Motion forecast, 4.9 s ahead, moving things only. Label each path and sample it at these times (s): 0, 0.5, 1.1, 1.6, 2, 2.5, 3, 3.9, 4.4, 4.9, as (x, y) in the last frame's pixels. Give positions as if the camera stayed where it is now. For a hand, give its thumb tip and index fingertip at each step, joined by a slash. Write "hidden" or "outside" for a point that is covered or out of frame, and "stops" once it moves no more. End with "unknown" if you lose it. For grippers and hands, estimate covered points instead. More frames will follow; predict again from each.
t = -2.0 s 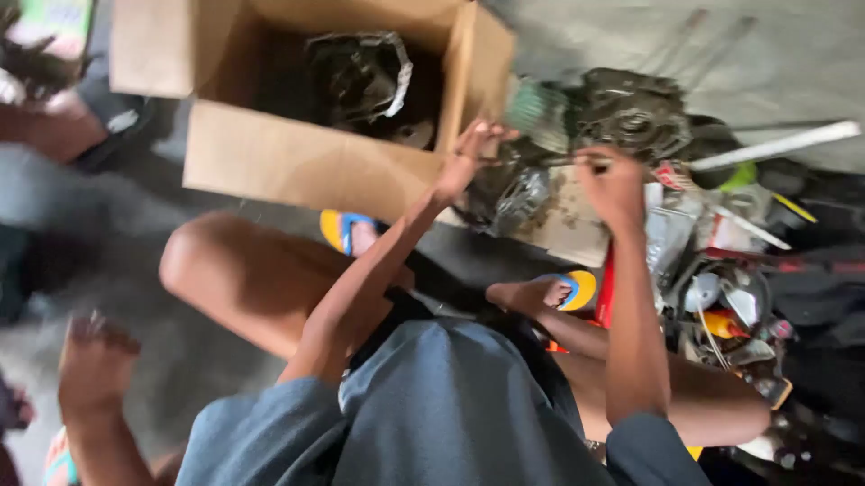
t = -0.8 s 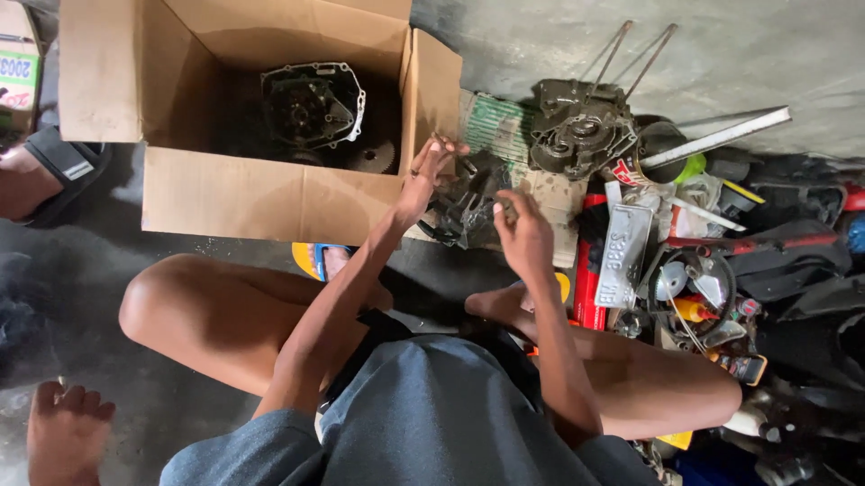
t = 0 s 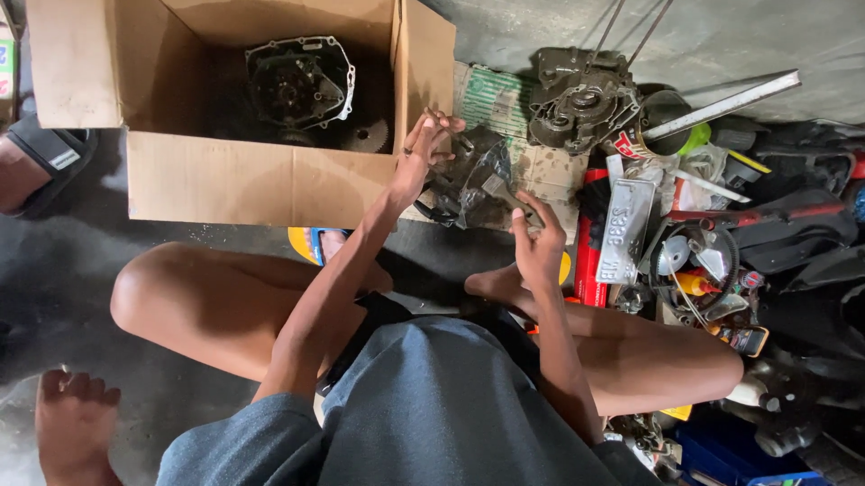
flat paintbrush: (508, 198) (526, 161) (542, 144) (496, 212) (496, 221) (499, 209) (503, 200) (527, 209) (497, 211) (507, 229)
right hand: (517, 210)/(515, 190) (527, 198)/(527, 183) (535, 182)/(545, 166) (487, 224)/(496, 212) (485, 233)/(497, 228) (496, 209)/(500, 215) (499, 195)/(501, 214) (532, 211)/(538, 228) (490, 215)/(497, 225) (505, 238)/(517, 243)

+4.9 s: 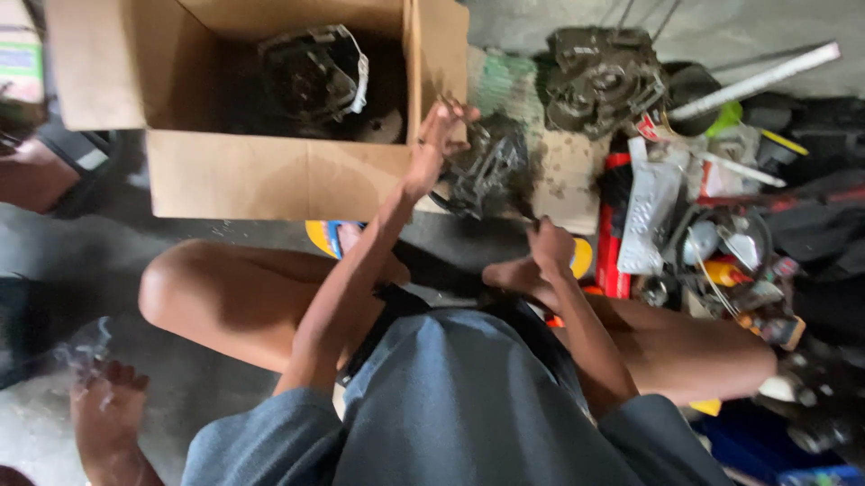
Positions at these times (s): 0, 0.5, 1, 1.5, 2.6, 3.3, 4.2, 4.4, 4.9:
flat paintbrush: (531, 219) (541, 194) (508, 225) (543, 187) (533, 180) (528, 171) (532, 220) (549, 200) (516, 214)
greasy metal crankcase half: (487, 165) (490, 165) (493, 165) (494, 166) (493, 165) (489, 165) (509, 162) (508, 161) (500, 157)
left hand: (442, 108)/(459, 112) (446, 109)/(464, 105) (450, 107)/(458, 94) (449, 110)/(469, 109) (453, 107)/(470, 113) (452, 107)/(469, 110) (451, 108)/(463, 111) stops
right hand: (529, 229)/(542, 233) (539, 203)/(555, 201) (510, 230)/(516, 236) (539, 182)/(537, 194) (534, 180)/(533, 188) (528, 167)/(529, 189) (530, 224)/(535, 225) (548, 200)/(556, 205) (515, 221)/(526, 227)

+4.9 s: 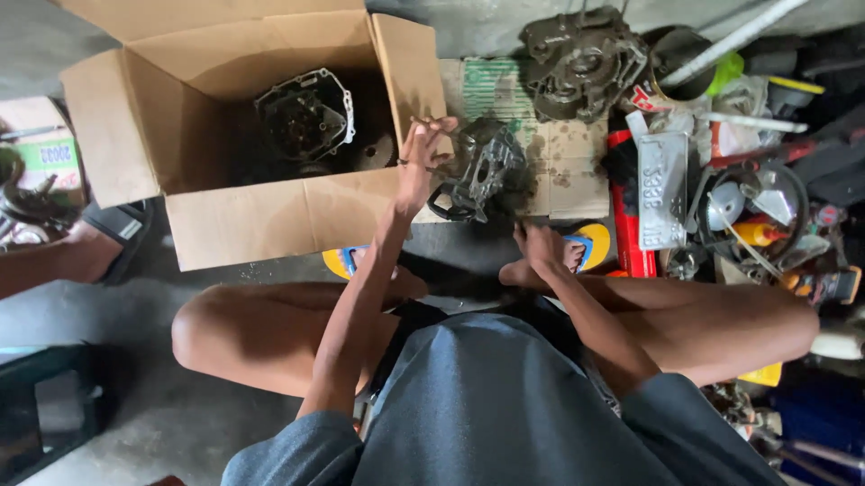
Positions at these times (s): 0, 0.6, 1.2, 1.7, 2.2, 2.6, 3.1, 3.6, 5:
flat paintbrush: (515, 219) (538, 181) (540, 220) (547, 179) (562, 150) (575, 174) (585, 170) (555, 174) (595, 164)
greasy metal crankcase half: (480, 169) (476, 178) (470, 177) (486, 176) (487, 180) (486, 182) (495, 192) stops
left hand: (421, 125)/(435, 129) (428, 128)/(448, 124) (422, 126)/(443, 125) (428, 130)/(446, 134) (410, 138)/(455, 141) (428, 141)/(470, 146) (457, 146)/(492, 165) (481, 164)/(510, 181) (459, 153)/(511, 171)
right hand: (515, 226)/(527, 230) (547, 180)/(532, 191) (539, 219)/(549, 229) (556, 193)/(549, 209) (562, 162)/(563, 160) (592, 175)/(586, 170) (610, 175)/(599, 169) (585, 160)/(569, 177) (632, 152)/(613, 165)

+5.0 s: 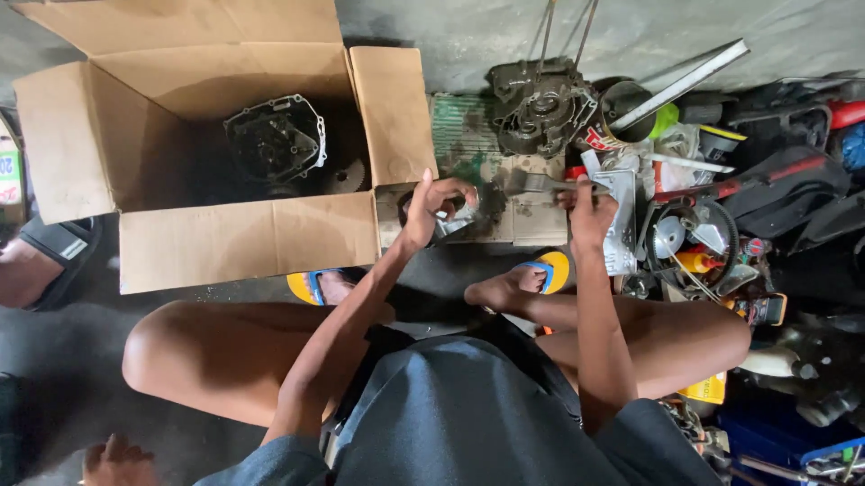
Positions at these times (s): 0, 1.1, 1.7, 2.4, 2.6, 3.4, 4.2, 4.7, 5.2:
flat paintbrush: (550, 185) (545, 185) (555, 190) (538, 186) (539, 194) (524, 190) (579, 196) (544, 186) (512, 194)
left hand: (425, 173)/(474, 191) (410, 156)/(457, 184) (380, 148)/(426, 179) (383, 149)/(431, 178) (383, 150)/(432, 182) (407, 151)/(455, 185) (417, 162)/(465, 193) (432, 172)/(471, 201) (415, 160)/(462, 190)
right hand: (582, 174)/(567, 185) (553, 174)/(553, 183) (582, 172)/(571, 187) (562, 177)/(556, 190) (562, 185)/(555, 198) (554, 181)/(544, 193) (598, 190)/(593, 189) (576, 182)/(567, 182) (542, 188)/(532, 188)

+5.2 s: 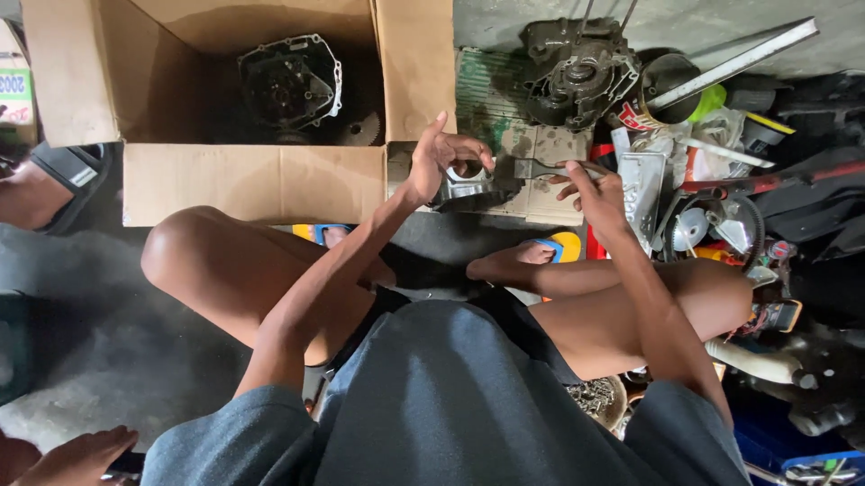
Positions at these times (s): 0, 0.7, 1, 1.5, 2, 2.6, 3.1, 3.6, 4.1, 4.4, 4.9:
flat paintbrush: (538, 169) (567, 157) (540, 172) (539, 171) (536, 171) (537, 171) (537, 171) (537, 171) (561, 164) (538, 169) (539, 164)
right hand: (572, 165)/(560, 165) (593, 157)/(582, 155) (571, 167)/(559, 166) (575, 166)/(562, 165) (572, 168)/(563, 167) (571, 167)/(561, 170) (571, 166)/(562, 168) (570, 167)/(563, 167) (581, 162)/(575, 162) (574, 165)/(563, 164) (574, 163)/(562, 160)

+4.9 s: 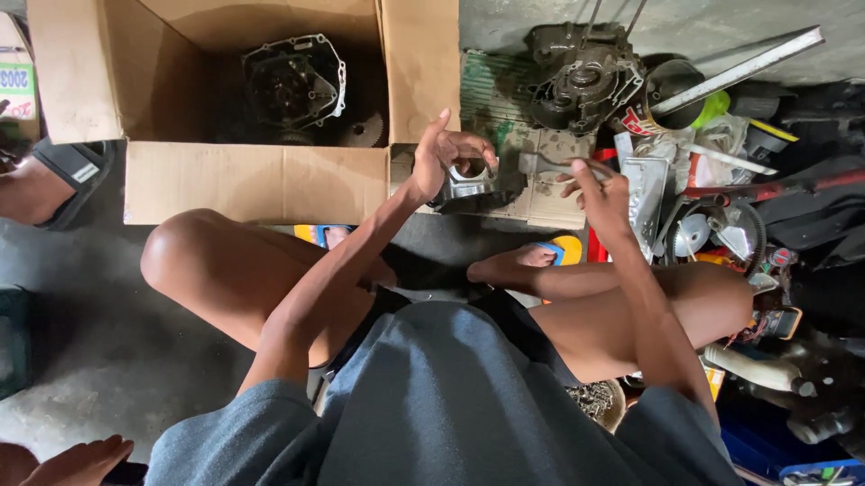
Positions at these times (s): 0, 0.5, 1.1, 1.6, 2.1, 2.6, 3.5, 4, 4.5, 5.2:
flat paintbrush: (543, 165) (547, 169) (543, 180) (558, 174) (577, 175) (577, 164) (574, 174) (578, 161) (573, 156) (535, 176)
right hand: (578, 164)/(566, 161) (582, 164)/(570, 163) (573, 172)/(564, 180) (581, 168)/(572, 170) (583, 171)/(584, 169) (590, 162)/(583, 165) (580, 166)/(578, 174) (606, 157)/(596, 165) (612, 154)/(597, 156) (563, 169)/(558, 174)

